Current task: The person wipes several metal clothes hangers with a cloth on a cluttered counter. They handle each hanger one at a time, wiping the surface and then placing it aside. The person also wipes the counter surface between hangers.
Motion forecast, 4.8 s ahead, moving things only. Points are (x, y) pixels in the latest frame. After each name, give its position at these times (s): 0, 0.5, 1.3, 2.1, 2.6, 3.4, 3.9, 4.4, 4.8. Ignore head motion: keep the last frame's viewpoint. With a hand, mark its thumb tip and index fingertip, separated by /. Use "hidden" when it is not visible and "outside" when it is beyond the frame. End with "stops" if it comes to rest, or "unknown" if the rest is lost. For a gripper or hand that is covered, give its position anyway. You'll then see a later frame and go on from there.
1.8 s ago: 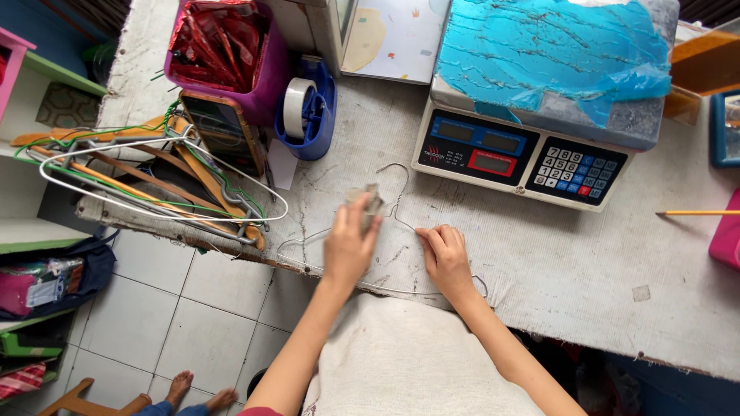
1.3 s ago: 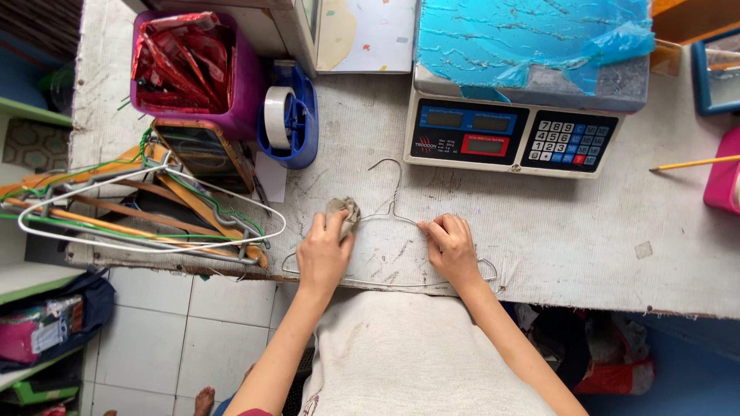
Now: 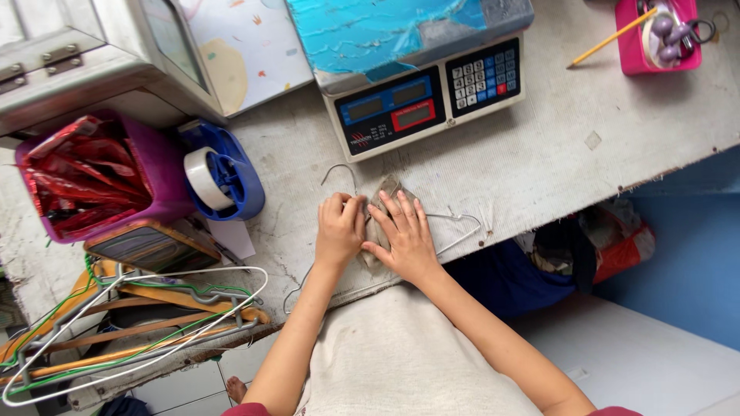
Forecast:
beige wiping cloth: (387, 208) (409, 223) (447, 211) (441, 229) (366, 268) (392, 248) (425, 228) (448, 234) (411, 243)
thin silver wire hanger: (372, 240) (369, 242) (362, 240) (352, 247) (357, 247) stops
left hand: (362, 212)/(362, 201) (367, 208)/(361, 204) (369, 216)/(353, 214) (365, 220)/(348, 220) stops
right hand: (365, 247)/(372, 207) (418, 232)/(419, 222) (436, 235)/(432, 212) (433, 248)/(421, 232) (346, 294)/(340, 288) (380, 270)/(374, 267) (414, 255)/(403, 247) (439, 253)/(427, 243) (408, 266)/(397, 260)

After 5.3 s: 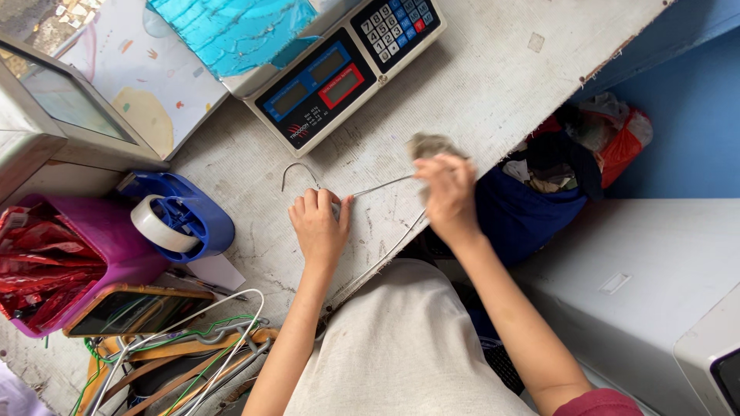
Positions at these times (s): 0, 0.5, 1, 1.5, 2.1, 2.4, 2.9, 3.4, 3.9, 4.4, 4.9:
beige wiping cloth: (435, 151) (474, 143) (398, 186) (389, 186) (374, 177) (382, 174) (384, 166) (367, 213) (374, 201) (356, 252) (336, 222)
thin silver wire hanger: (353, 223) (357, 225) (352, 225) (349, 224) (364, 234) (373, 232) (371, 231) (370, 230) (376, 235) stops
left hand: (351, 197)/(334, 204) (352, 200)/(335, 207) (352, 200)/(335, 206) (353, 197)/(335, 204) (354, 204)/(327, 179) (338, 221)/(325, 215) (334, 222)/(330, 223) (334, 227)/(329, 223) (398, 221)/(364, 212) (354, 287)/(352, 279) (370, 229)/(334, 223)
right hand: (426, 183)/(419, 176) (472, 169)/(459, 162) (395, 214)/(385, 210) (388, 214)/(373, 214) (386, 206)/(367, 206) (386, 210)/(373, 212) (397, 199)/(379, 199) (363, 235)/(349, 226) (394, 192)/(377, 176) (395, 198)/(371, 188) (395, 200)/(362, 200)

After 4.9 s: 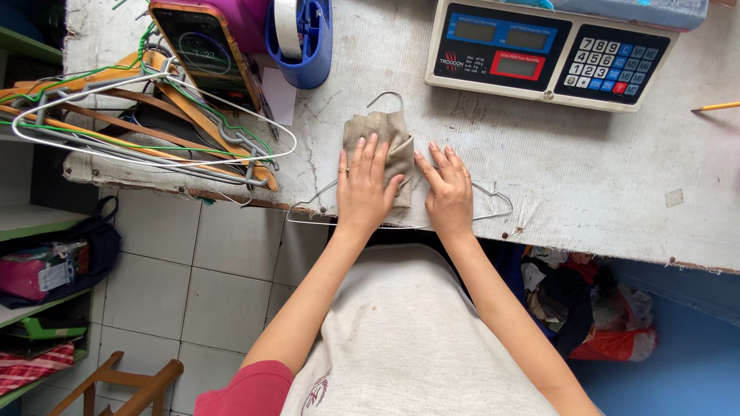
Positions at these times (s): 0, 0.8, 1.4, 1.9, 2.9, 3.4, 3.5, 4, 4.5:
beige wiping cloth: (379, 153) (348, 170) (413, 143) (412, 145) (556, 168) stops
bunch of assorted hangers: (148, 127) (148, 127) (148, 127) (148, 127) (148, 127) (133, 123) stops
left hand: (401, 177)/(383, 144) (346, 191)/(342, 176) (407, 158)/(418, 136) (355, 137)/(365, 127) (378, 150)/(397, 127) (157, 87)/(124, 89) (163, 75)/(97, 75) (176, 70)/(77, 58) (183, 73)/(82, 60)
right hand: (438, 181)/(418, 153) (442, 179)/(419, 152) (426, 186)/(439, 155) (408, 185)/(417, 170) (468, 177)/(500, 148) (413, 171)/(430, 148) (412, 170)/(427, 150) (413, 172)/(421, 161) (414, 172)/(422, 163)

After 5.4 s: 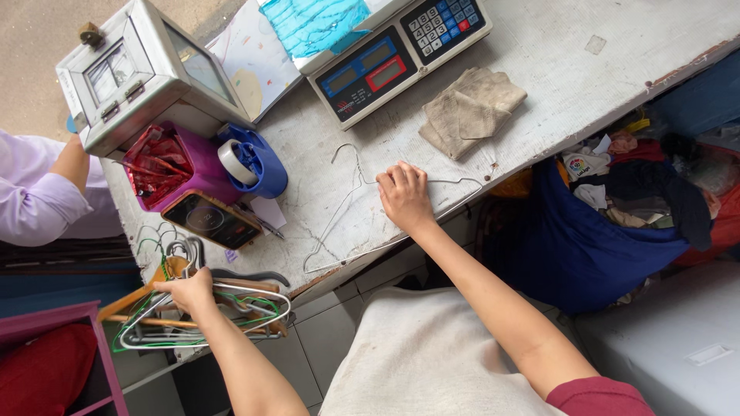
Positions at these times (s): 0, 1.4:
thin silver wire hanger: (377, 213) (491, 263)
bunch of assorted hangers: (197, 305) (260, 290)
left hand: (206, 271)/(150, 288) (288, 274)/(302, 252)
right hand: (380, 189)/(381, 180) (488, 278)/(480, 271)

